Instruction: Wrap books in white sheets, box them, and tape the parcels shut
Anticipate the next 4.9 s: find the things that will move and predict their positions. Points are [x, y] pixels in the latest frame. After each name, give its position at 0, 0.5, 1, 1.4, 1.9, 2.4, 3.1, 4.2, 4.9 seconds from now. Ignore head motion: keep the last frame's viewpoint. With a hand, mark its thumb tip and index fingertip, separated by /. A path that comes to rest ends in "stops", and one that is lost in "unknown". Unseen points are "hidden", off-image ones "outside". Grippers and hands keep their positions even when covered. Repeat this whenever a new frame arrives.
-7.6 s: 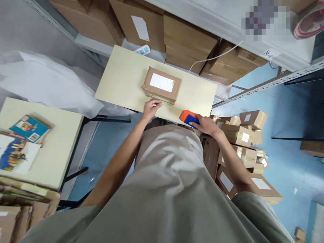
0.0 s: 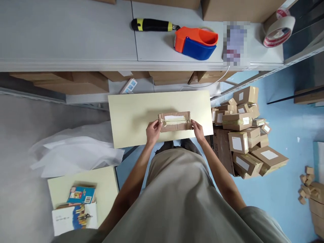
small cardboard parcel with white label: [175, 122] [172, 125] [180, 119] [192, 127] [230, 124] [284, 140] hidden hidden hidden
left hand: [162, 121]/[161, 120] [163, 126]/[162, 131] [168, 129]/[168, 125] [177, 135]/[178, 129] [210, 132]/[207, 130] [257, 148]/[255, 146] [252, 155]/[252, 154] [127, 216]/[131, 200] [83, 232]/[87, 223]
right hand: [193, 120]/[189, 123] [184, 123]/[188, 129] [191, 127]/[191, 126] [200, 139]/[200, 136] [233, 129]/[228, 128] [287, 141]/[280, 137] [264, 140]/[259, 136] [133, 199]/[133, 191] [82, 212]/[88, 204]

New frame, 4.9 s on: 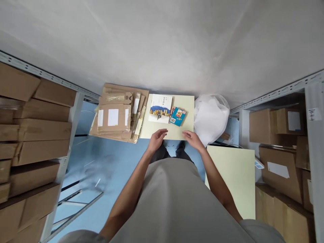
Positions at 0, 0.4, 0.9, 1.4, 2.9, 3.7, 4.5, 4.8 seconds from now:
white book with blue city skyline cover: [160, 109] [160, 110] [162, 110] [172, 115] [256, 211] [258, 224] [257, 202] [261, 209]
left hand: [166, 133]/[167, 130] [153, 119]/[150, 115] [151, 116]/[151, 116] [151, 118]/[154, 121] [267, 229]/[251, 215] [276, 232]/[262, 215] [250, 220]/[256, 216] [271, 215]/[263, 193]
right hand: [181, 134]/[180, 133] [164, 123]/[165, 120] [159, 121]/[165, 119] [172, 116]/[172, 120] [265, 242]/[260, 232] outside [268, 227]/[261, 214] outside/[282, 238]

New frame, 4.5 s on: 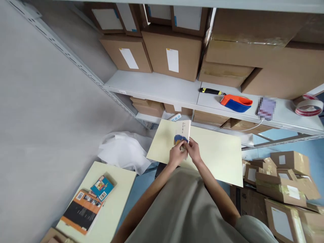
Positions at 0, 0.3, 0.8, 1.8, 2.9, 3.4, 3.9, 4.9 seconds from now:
white book with blue city skyline cover: [182, 136] [180, 137] [181, 133] [180, 139] [175, 140] [177, 137] [169, 134] [169, 132]
left hand: [187, 148]/[187, 141] [172, 138]/[168, 134] [168, 141]/[168, 139] [161, 141]/[163, 135] [166, 139]/[166, 137] [167, 137]/[170, 133] [158, 134]/[161, 131] [116, 151]/[113, 149]
right hand: [183, 141]/[182, 139] [192, 138]/[188, 134] [194, 136]/[190, 134] [198, 137]/[193, 132] [186, 141]/[186, 140] [178, 140]/[180, 142] [174, 134]/[176, 136] [131, 148]/[132, 147]

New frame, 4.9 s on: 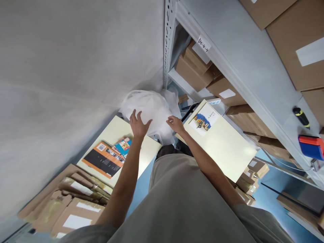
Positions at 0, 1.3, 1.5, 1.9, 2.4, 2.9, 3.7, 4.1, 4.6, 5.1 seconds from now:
white foam wrapping sheet: [152, 115] [172, 142] [203, 159] [232, 185] [262, 196] [235, 163] [216, 143] [216, 144] stops
left hand: [149, 118]/[144, 112] [193, 135]/[183, 136] [223, 144]/[214, 143] [267, 181]/[257, 177] [295, 191]/[289, 190] [240, 149]/[237, 147] [211, 125]/[210, 122] [206, 126]/[205, 122] [199, 121]/[197, 114] [198, 122]/[195, 120]
right hand: [166, 121]/[166, 119] [192, 134]/[188, 127] [207, 149]/[220, 136] [235, 169]/[236, 160] [271, 191]/[260, 182] [253, 165]/[250, 166] [238, 149]/[238, 146] [214, 144]/[220, 140] [212, 143]/[218, 139] [197, 139]/[201, 131]

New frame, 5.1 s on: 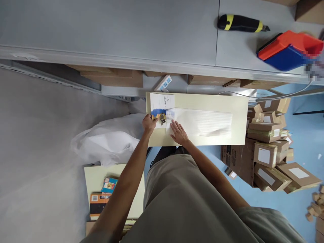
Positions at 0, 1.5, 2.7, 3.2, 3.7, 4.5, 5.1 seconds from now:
white book with blue city skyline cover: [163, 111] [218, 123] [207, 124] stops
white foam wrapping sheet: [199, 124] [194, 121] [196, 119] [197, 120] [184, 121] stops
left hand: [158, 118]/[154, 118] [209, 131]/[209, 131] [202, 122]/[198, 123] [198, 121]/[196, 122] [202, 124]/[198, 121] [206, 129]/[208, 127] [213, 137]/[207, 126]
right hand: [171, 134]/[170, 124] [227, 128]/[226, 126] [227, 125]/[226, 127] [230, 124]/[229, 127] [208, 124]/[206, 124] [215, 117]/[215, 119] [213, 116]/[214, 105]

